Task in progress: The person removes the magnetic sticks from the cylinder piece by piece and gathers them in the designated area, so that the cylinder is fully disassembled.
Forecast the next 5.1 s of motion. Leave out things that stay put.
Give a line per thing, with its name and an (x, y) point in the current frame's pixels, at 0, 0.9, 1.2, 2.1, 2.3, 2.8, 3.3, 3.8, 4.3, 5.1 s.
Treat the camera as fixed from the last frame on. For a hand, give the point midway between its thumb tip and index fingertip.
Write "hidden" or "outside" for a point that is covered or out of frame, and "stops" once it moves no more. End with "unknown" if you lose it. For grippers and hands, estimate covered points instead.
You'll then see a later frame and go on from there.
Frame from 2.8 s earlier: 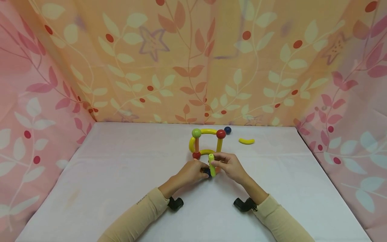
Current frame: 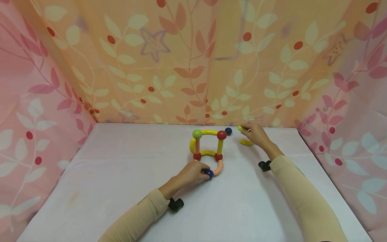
light green straight stick: (243, 130) (245, 143) (246, 150) (246, 152) (258, 151) stops
left hand: (209, 175) (209, 175) (209, 175) (209, 175) (209, 174) (211, 158) (195, 140) (192, 142) (193, 144) (189, 144)
right hand: (240, 130) (244, 143) (243, 151) (241, 149) (239, 146) (230, 132) (216, 127) (197, 132) (194, 135) (195, 136)

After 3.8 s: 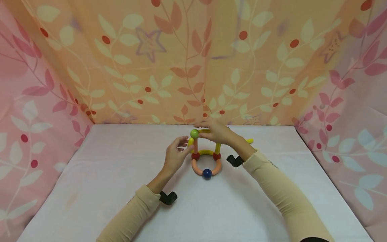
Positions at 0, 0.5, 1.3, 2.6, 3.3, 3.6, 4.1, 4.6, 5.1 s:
yellow curved stick: (190, 144) (190, 144) (186, 146) (155, 142) (143, 150) (142, 152) stops
left hand: (190, 141) (190, 144) (187, 144) (154, 140) (142, 148) (140, 150) (139, 148) (162, 136) (188, 132)

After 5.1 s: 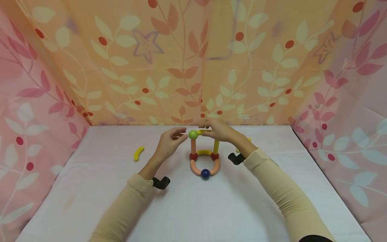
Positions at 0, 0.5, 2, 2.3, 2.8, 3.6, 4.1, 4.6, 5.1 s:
yellow curved stick: (204, 132) (204, 132) (203, 133) (203, 133) hidden hidden (212, 138) (210, 141) (210, 141)
right hand: (199, 132) (199, 134) (199, 136) (200, 135) (203, 135) (212, 135) stops

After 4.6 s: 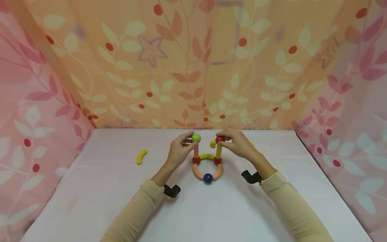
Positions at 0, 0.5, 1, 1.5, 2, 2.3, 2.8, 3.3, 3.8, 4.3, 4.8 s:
left hand: (195, 137) (192, 136) (205, 147) (212, 151) (210, 148) (195, 136) (195, 134) (199, 136) (194, 134) (209, 147) (214, 150)

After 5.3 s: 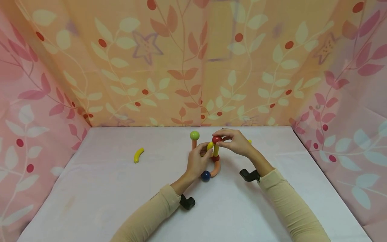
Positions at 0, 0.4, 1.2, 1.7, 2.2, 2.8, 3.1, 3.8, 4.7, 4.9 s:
yellow curved stick: (210, 147) (210, 148) (210, 149) (210, 154) (202, 159) (168, 151) (157, 149) (151, 154) stops
left hand: (211, 147) (211, 148) (212, 149) (212, 153) (202, 158) (169, 150) (157, 148) (150, 152) (147, 153) (147, 152)

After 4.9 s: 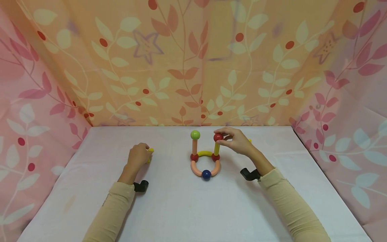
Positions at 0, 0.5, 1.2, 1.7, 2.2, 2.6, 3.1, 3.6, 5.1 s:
light green ball: (195, 135) (195, 135) (195, 135) (195, 135) (196, 137) (194, 136) (199, 121) (213, 115) (219, 128)
left hand: (147, 151) (152, 143) (189, 140) (195, 142) stops
right hand: (215, 138) (214, 135) (195, 131) (191, 137) (190, 138) (189, 136) (196, 121) (210, 115) (216, 128)

